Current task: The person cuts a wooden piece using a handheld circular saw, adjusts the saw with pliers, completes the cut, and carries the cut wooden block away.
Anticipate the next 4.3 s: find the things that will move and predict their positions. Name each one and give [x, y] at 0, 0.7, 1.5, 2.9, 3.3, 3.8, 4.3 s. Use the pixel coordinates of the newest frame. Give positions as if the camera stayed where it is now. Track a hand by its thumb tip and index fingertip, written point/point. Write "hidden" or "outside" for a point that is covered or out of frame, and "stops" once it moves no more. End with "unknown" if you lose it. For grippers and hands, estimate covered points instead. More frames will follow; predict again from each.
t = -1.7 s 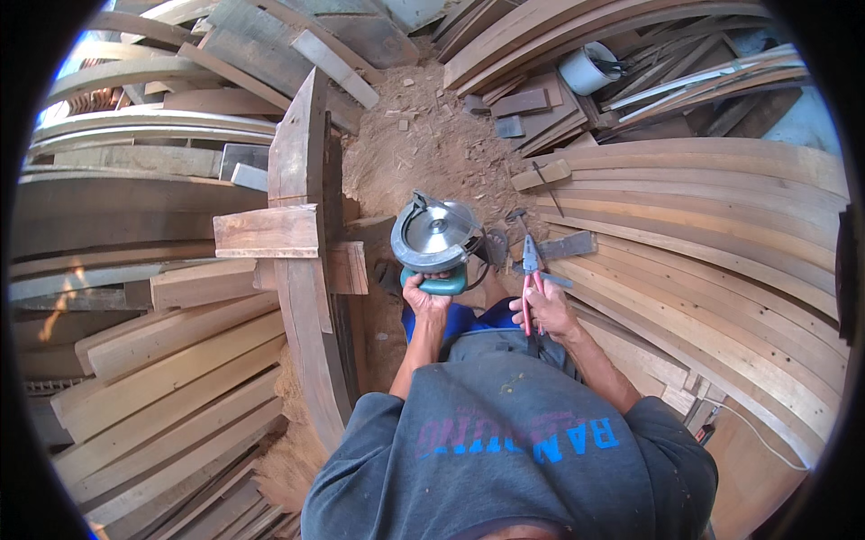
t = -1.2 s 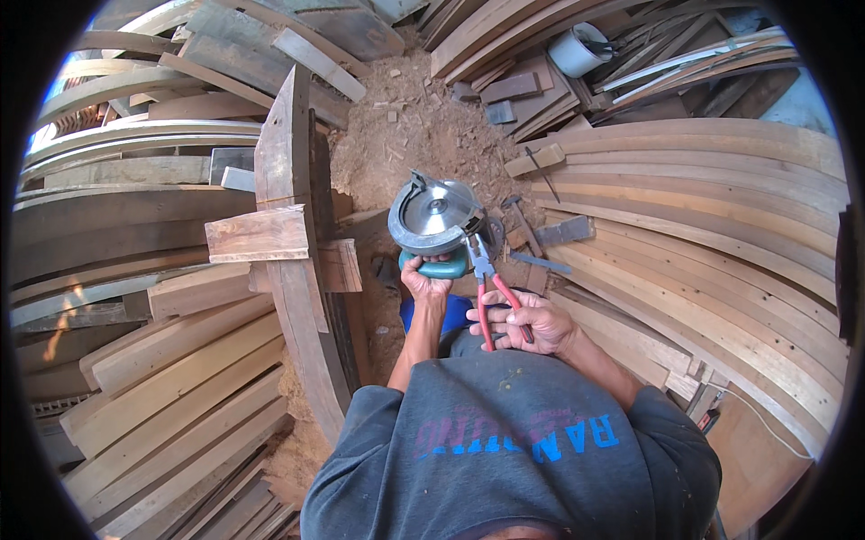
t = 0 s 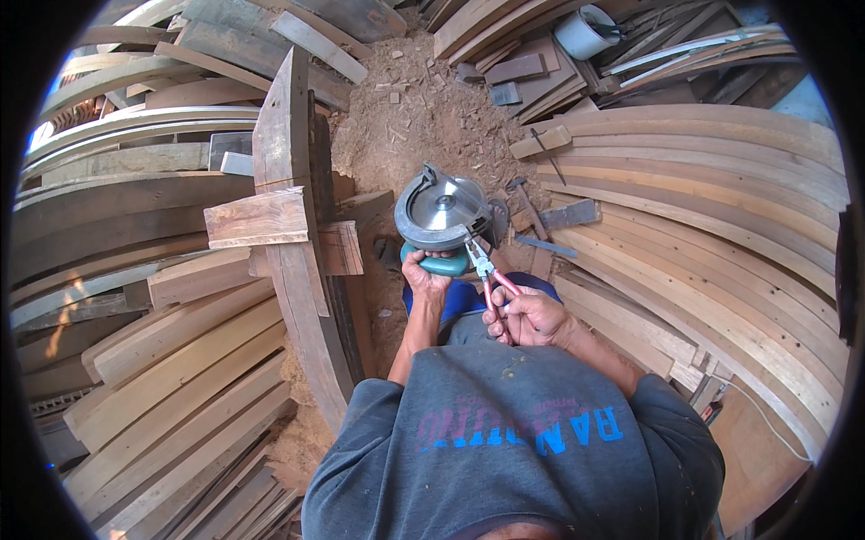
red-handled pliers: [489, 278] [498, 280] [526, 267] [524, 269] [507, 267] stops
left hand: [420, 250]/[421, 243] [423, 252]/[426, 252] [423, 251]/[424, 250] [424, 240]/[426, 240] [426, 241]/[429, 244] [426, 232]/[428, 235] [426, 234]/[429, 237]
right hand: [507, 309]/[503, 301] [522, 300]/[499, 298] [537, 298]/[531, 297] [543, 303]/[534, 300] [531, 297]/[524, 298] [524, 285]/[517, 285] [521, 289]/[515, 289]

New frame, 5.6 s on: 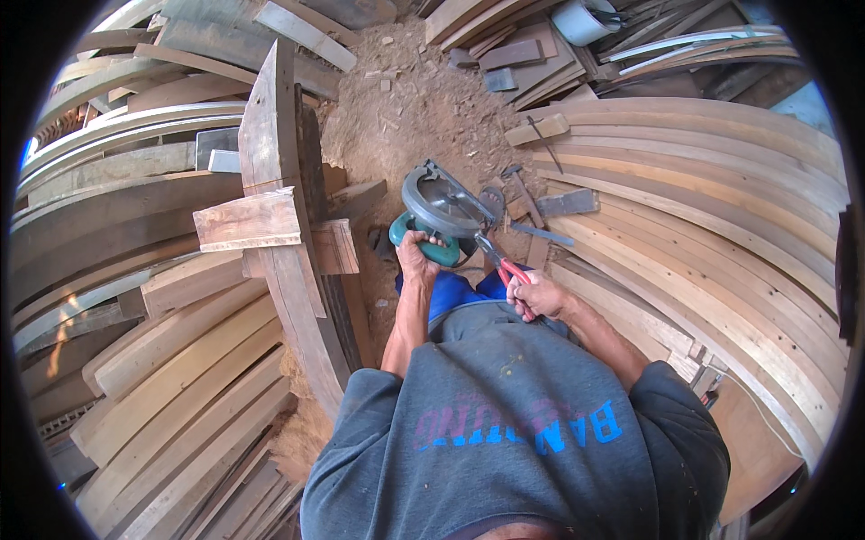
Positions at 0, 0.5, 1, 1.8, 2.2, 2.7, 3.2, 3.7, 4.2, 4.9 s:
green handheld circular saw: [442, 213] [441, 208] [437, 219] [458, 219] [439, 227] [429, 205] [349, 173] [297, 199] [291, 199] [293, 215]
red-handled pliers: [503, 266] [500, 266] [521, 228] [504, 157] stops
left hand: [422, 233]/[423, 236] [420, 229]/[422, 232] [416, 232]/[417, 234] [418, 237]/[443, 226] [395, 269]/[369, 247] [340, 269]/[309, 240] unknown
right hand: [514, 293]/[512, 299] [513, 297]/[510, 299] [537, 247]/[540, 249] [438, 254]/[442, 231] [432, 242]/[436, 235] [427, 215]/[427, 207] [368, 196]/[358, 177] [317, 220]/[307, 201] [306, 211]/[302, 196] [319, 230]/[315, 217]

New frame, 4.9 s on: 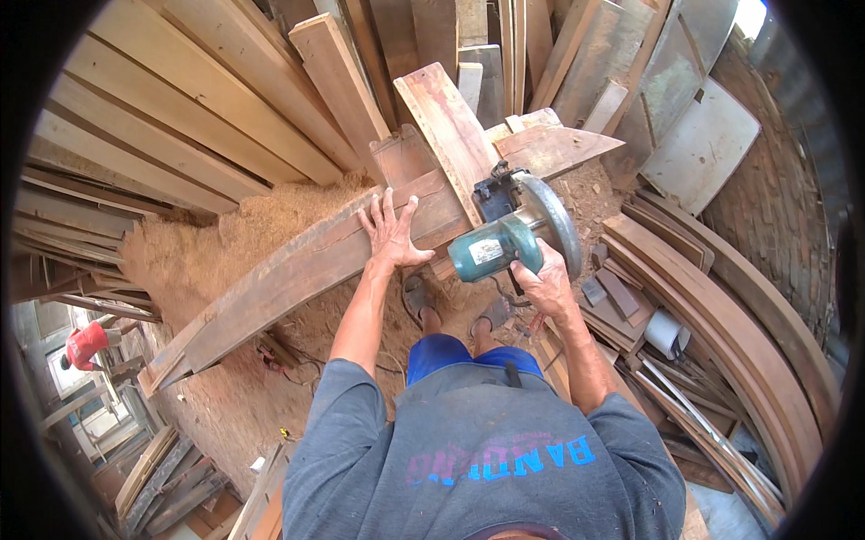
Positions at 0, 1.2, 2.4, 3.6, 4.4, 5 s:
green handheld circular saw: [516, 229] [491, 192] [473, 155] [474, 151] [513, 200] [579, 310]
right hand: [516, 264]/[519, 251] [492, 221]/[492, 209] [467, 178]/[466, 163] [456, 168]/[458, 156] [508, 224]/[511, 206] [570, 310]/[578, 303]

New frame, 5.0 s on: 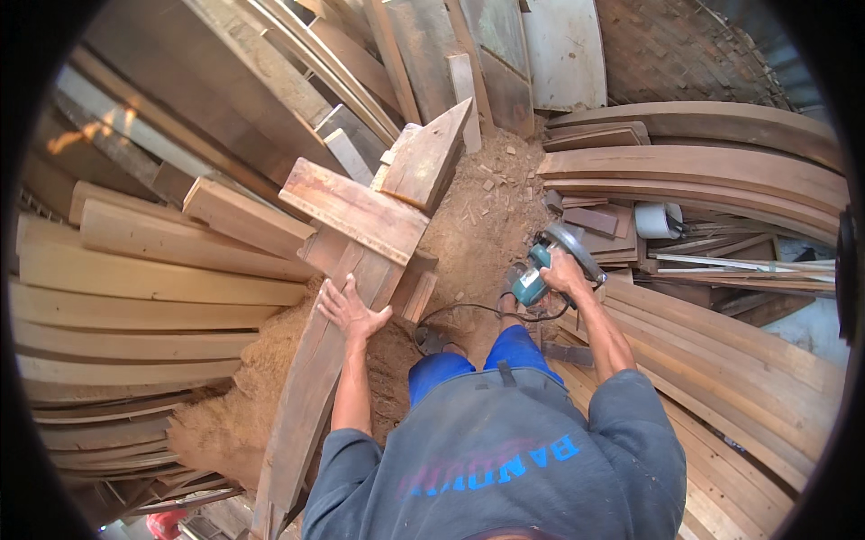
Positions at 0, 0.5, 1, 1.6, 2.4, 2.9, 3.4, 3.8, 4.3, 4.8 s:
green handheld circular saw: [551, 265] [551, 220] [530, 214] [511, 226] [499, 232] [499, 232] [499, 232] [499, 232] [499, 232] hidden
pointed wooden block: [428, 157] [428, 157] [428, 157] [428, 157] [422, 153] [427, 150] [510, 249] [507, 296] [322, 367] [382, 473]
left hand: [384, 311]/[346, 276] [380, 326]/[346, 282] [381, 326]/[346, 280] [390, 327]/[348, 283] [393, 317]/[350, 281] [393, 315]/[350, 279] [379, 338]/[378, 297] [370, 361]/[362, 323] [332, 349]/[325, 319] [389, 450]/[386, 425]
right hand: [541, 271]/[546, 260] [538, 239]/[538, 234] [519, 239]/[517, 235] [501, 263]/[499, 258] [418, 183]/[430, 186] [463, 152]/[441, 158] [536, 235]/[509, 238] [531, 280]/[510, 269] [393, 354]/[386, 313] [362, 373]/[347, 350]

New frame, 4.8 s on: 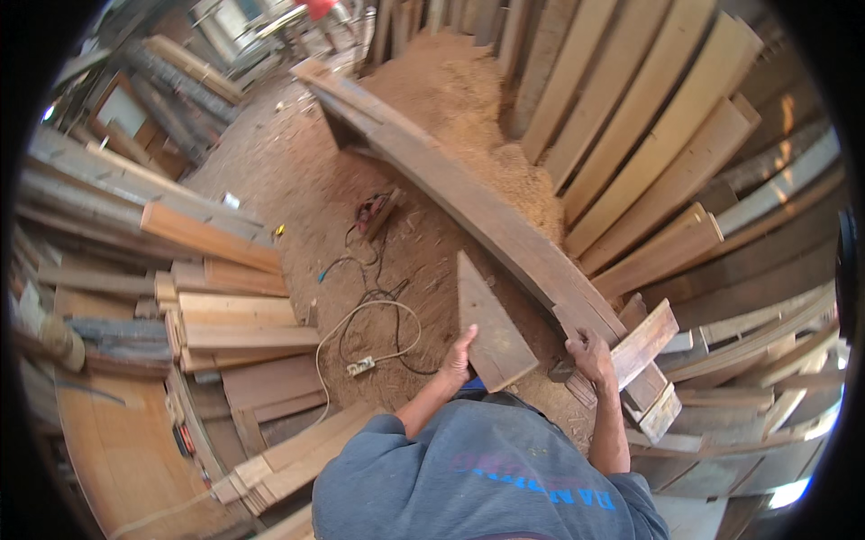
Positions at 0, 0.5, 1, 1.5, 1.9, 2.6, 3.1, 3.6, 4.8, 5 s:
pointed wooden block: [489, 335] [402, 359] [408, 336] [399, 330] [386, 333] [362, 337] [351, 328] [324, 306] [267, 241] [263, 219]
left hand: [474, 327]/[488, 325] [378, 353]/[400, 354] [387, 324]/[404, 329] [377, 319]/[397, 322] unknown
right hand: [570, 343]/[581, 329] [541, 285]/[569, 268] [539, 293]/[572, 273] [541, 295]/[570, 273] [545, 293]/[564, 283] [389, 183]/[400, 184] [381, 154]/[390, 154] [367, 140]/[375, 135] [341, 164]/[347, 163] [341, 149]/[347, 151]

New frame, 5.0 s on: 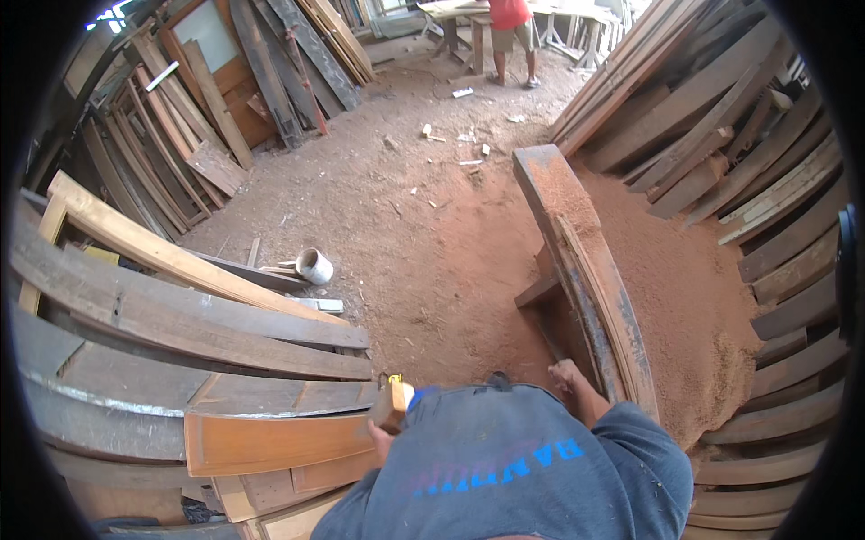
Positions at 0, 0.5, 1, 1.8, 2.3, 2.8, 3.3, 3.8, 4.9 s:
pointed wooden block: [391, 402] [409, 308] [456, 164] [460, 182] [448, 192] [454, 133] [480, 110] [531, 103] [549, 83]
left hand: [367, 418]/[382, 415] [382, 303]/[396, 309] [435, 161]/[449, 167] [466, 180]/[462, 186] [443, 183]/[443, 193] [443, 126]/[451, 135] [468, 101]/[472, 113] [434, 111]/[433, 122] [520, 62]/[519, 67]
right hand: [552, 373]/[557, 379] [551, 361]/[555, 369] [553, 308]/[549, 315] [533, 330]/[532, 330] [499, 219]/[498, 224] [479, 131]/[482, 140] [487, 105]/[482, 114] [535, 98]/[532, 108] [554, 81]/[550, 88]

